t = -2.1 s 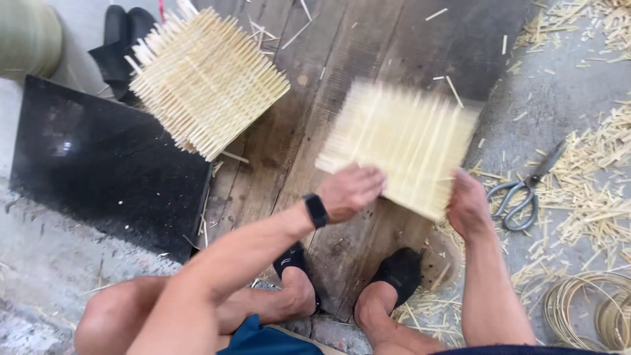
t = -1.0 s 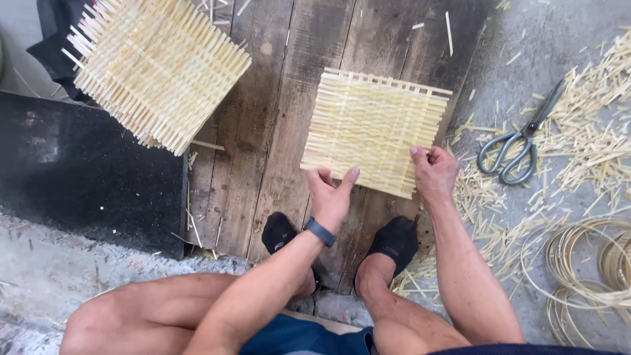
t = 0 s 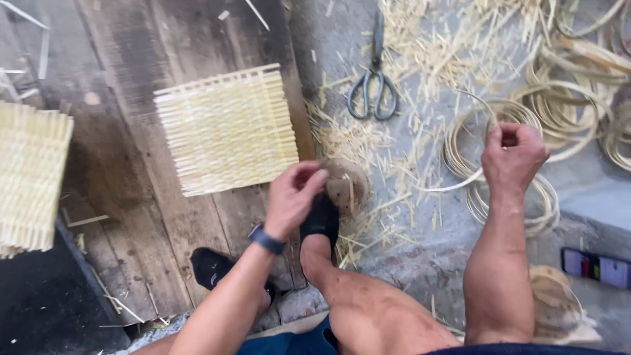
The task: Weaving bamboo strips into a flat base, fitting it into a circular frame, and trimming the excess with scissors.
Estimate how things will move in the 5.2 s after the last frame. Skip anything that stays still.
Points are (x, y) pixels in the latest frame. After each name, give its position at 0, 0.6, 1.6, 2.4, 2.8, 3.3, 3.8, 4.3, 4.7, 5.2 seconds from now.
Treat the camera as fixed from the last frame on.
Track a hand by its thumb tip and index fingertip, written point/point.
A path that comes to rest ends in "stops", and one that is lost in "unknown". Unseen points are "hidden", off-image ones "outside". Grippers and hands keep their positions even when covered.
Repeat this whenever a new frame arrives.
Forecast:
woven bamboo mat: (227, 130) (227, 130) (227, 130) (227, 130) (227, 130) (236, 131) (252, 145) (235, 114) (241, 163) (251, 163)
thin bamboo hoop: (473, 143) (307, 170) (251, 142) (254, 147) (250, 145) (241, 145) (252, 159) (236, 125) (246, 156) (256, 162)
left hand: (322, 174)/(320, 165) (255, 133)/(262, 154) (215, 151)/(210, 141) (217, 157)/(210, 153) (212, 154)/(207, 148) (237, 109)/(233, 96) (234, 114)/(236, 107) (229, 110)/(233, 108) (239, 120)/(244, 121) (233, 109)/(238, 112)
right hand: (495, 132)/(498, 133) (359, 126)/(350, 143) (294, 127)/(298, 120) (294, 124)/(299, 119) (295, 130)/(300, 124) (238, 200)/(221, 148) (246, 196)/(228, 161) (237, 188)/(221, 166) (242, 119)/(239, 105) (259, 108)/(268, 114)

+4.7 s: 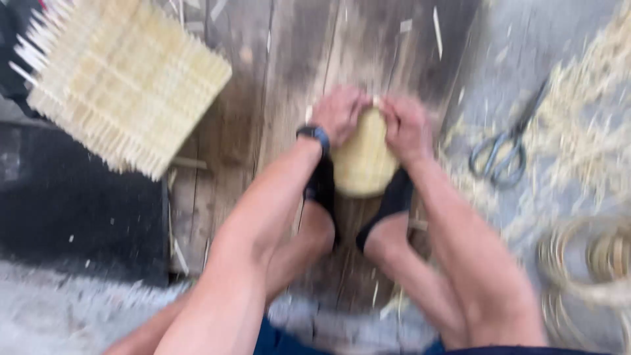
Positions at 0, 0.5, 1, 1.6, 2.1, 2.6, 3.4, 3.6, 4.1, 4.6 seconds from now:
woven bamboo mat: (363, 156) (356, 161) (403, 131) (413, 149) (420, 169) (405, 183) (396, 108) (408, 111) (370, 115) (396, 111)
thin bamboo hoop: (365, 150) (357, 158) (379, 140) (385, 146) (396, 151) stops
round wooden mold: hidden hidden (373, 123) (386, 144) (397, 150) (402, 146) (403, 144) (401, 142) (403, 145) (405, 149)
large metal scissors: (514, 135) (514, 135) (514, 135) (499, 130) (458, 164) (451, 145) (454, 147) (446, 148) (456, 150) (446, 143)
left hand: (365, 110)/(364, 112) (356, 96)/(354, 99) (376, 157)/(391, 142) (410, 157)/(393, 115) (415, 182)/(418, 123) (399, 175)/(421, 124) (410, 167)/(407, 114) (413, 170)/(408, 112) (404, 181)/(417, 123) (416, 171)/(413, 116)
right hand: (379, 113)/(385, 99) (384, 106)/(385, 114) (542, 205)/(545, 207) (470, 162)/(478, 162) (450, 179)/(479, 175) (451, 158)/(481, 152) (453, 159)/(480, 158) (460, 160)/(469, 167) (465, 159)/(480, 159) (447, 160)/(472, 148)

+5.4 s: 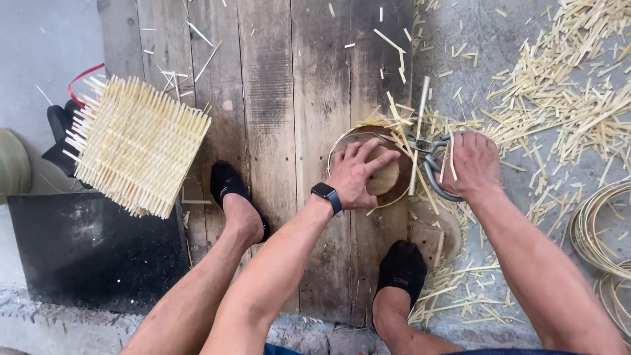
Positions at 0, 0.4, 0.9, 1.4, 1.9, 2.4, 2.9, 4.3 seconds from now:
woven bamboo mat: (380, 124) (397, 128) hidden hidden hidden hidden hidden (339, 180)
thin bamboo hoop: (371, 168) (373, 161) (370, 164) (371, 170) (381, 172) (382, 167) (378, 170) (339, 180)
round wooden mold: (375, 169) (375, 163) (371, 165) (372, 171) (378, 176) (378, 169) (376, 169) (395, 194)
large metal scissors: (426, 147) (428, 146) (437, 147) (454, 140) (503, 135) stops
left hand: (374, 203)/(396, 150) (391, 193)/(387, 138) (378, 202)/(397, 145) (366, 211)/(401, 165) (390, 131)/(383, 128) (343, 145)/(341, 144) (344, 181)/(346, 178) (302, 163)/(311, 166)
right hand: (437, 162)/(461, 144) (436, 159)/(462, 144) (456, 170)/(470, 163) (458, 159)/(481, 167) (415, 162)/(417, 161) (415, 185)/(415, 185) (407, 200)/(408, 201) (408, 212)/(411, 176)

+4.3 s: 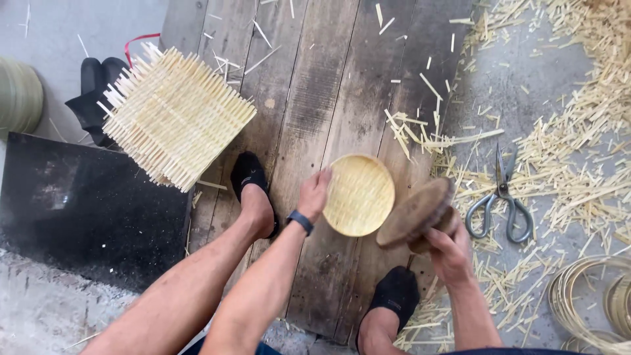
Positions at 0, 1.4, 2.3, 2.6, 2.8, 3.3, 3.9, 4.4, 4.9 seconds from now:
round wooden mold: (418, 215) (379, 192) hidden hidden hidden hidden hidden hidden hidden
woven bamboo mat: (179, 116) (186, 121) (371, 187) (368, 181) (371, 185) stops
thin bamboo hoop: hidden hidden hidden outside outside (628, 312) (492, 254) (429, 243) (410, 221)
wider bamboo hoop: hidden hidden hidden hidden hidden (626, 312) (595, 180) stops
left hand: (329, 170)/(332, 176) (215, 142)/(208, 127) (330, 182)/(326, 175) (326, 179)/(314, 165) (315, 163)/(289, 144) (335, 155)/(315, 131) (482, 207)/(479, 191) (420, 191)/(419, 206) (375, 176)/(369, 194)
right hand: (431, 232)/(432, 203) (418, 214)/(413, 212) (403, 202)/(409, 194) (460, 205)/(475, 198) (584, 290)/(617, 299) outside (531, 231)/(525, 216) (457, 206)/(445, 224) (463, 190)/(469, 211)

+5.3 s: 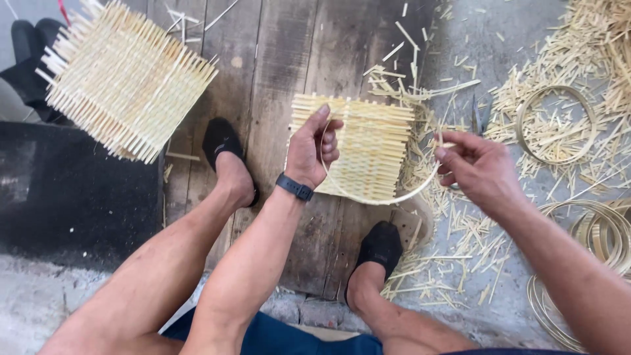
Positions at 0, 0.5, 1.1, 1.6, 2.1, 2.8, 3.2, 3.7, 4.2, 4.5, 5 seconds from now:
round wooden mold: hidden hidden hidden hidden hidden hidden hidden hidden (358, 157) (357, 143) (376, 146)
large metal scissors: (477, 123) (477, 123) (477, 123) (477, 123) (477, 123) (477, 123) (477, 123) (477, 123) (477, 123) (478, 148) (450, 173)
woven bamboo mat: (351, 148) (351, 148) (351, 148) (351, 148) (370, 137) (370, 143) (348, 148) (353, 163) (384, 178) (389, 146) (349, 125)
thin bamboo hoop: (381, 158) (353, 148) (355, 153) (355, 150) (358, 147) (358, 150) (349, 141) (352, 161) (355, 164) (355, 148) (372, 148)
left hand: (326, 107)/(336, 121) (315, 138)/(313, 129) (315, 139)/(311, 136) (315, 144)/(311, 140) (365, 117)/(366, 107) (358, 100)/(361, 93) (353, 116)/(354, 115) (356, 109)/(351, 113) (341, 196)/(349, 190) (386, 158)/(350, 115) (387, 184)/(388, 124)
right hand: (441, 155)/(440, 142) (397, 149)/(400, 145) (398, 154)/(404, 150) (396, 149)/(401, 145) (325, 194)/(346, 138) (333, 173)/(333, 142) (358, 141)/(366, 120) (394, 106)/(389, 114) (469, 204)/(479, 196) (450, 183)/(486, 171) (435, 192)/(455, 185)

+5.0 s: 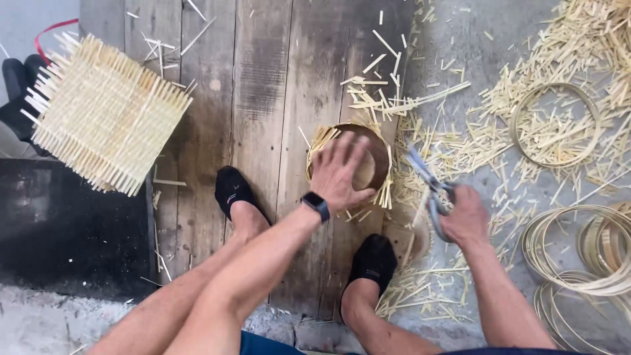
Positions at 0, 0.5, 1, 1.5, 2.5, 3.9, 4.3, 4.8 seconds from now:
round wooden mold: (352, 163) (357, 166) (362, 170) (348, 166) (360, 169) (362, 169) (359, 166) (364, 172)
large metal scissors: (434, 185) (416, 162) (436, 163) (473, 217) (411, 163) (422, 167) (422, 165) (416, 162)
woven bamboo mat: (323, 143) (337, 137) (352, 134) (351, 138) (374, 140) (346, 127) (371, 125) (394, 147)
thin bamboo hoop: (348, 165) (354, 166) (358, 168) (351, 173) (359, 170) (357, 168) (355, 166) (360, 170)
left hand: (371, 198)/(364, 138) (367, 195)/(373, 145) (358, 202)/(380, 155) (412, 168)/(429, 163) (371, 195)/(366, 143) (358, 196)/(375, 147) (375, 194)/(368, 142) (373, 200)/(380, 152)
right hand: (428, 203)/(450, 194) (415, 174)/(445, 169) (440, 177)/(453, 188) (470, 254)/(424, 242) (415, 184)/(436, 172) (434, 180)/(443, 179) (432, 174)/(448, 174) (416, 175)/(443, 164)

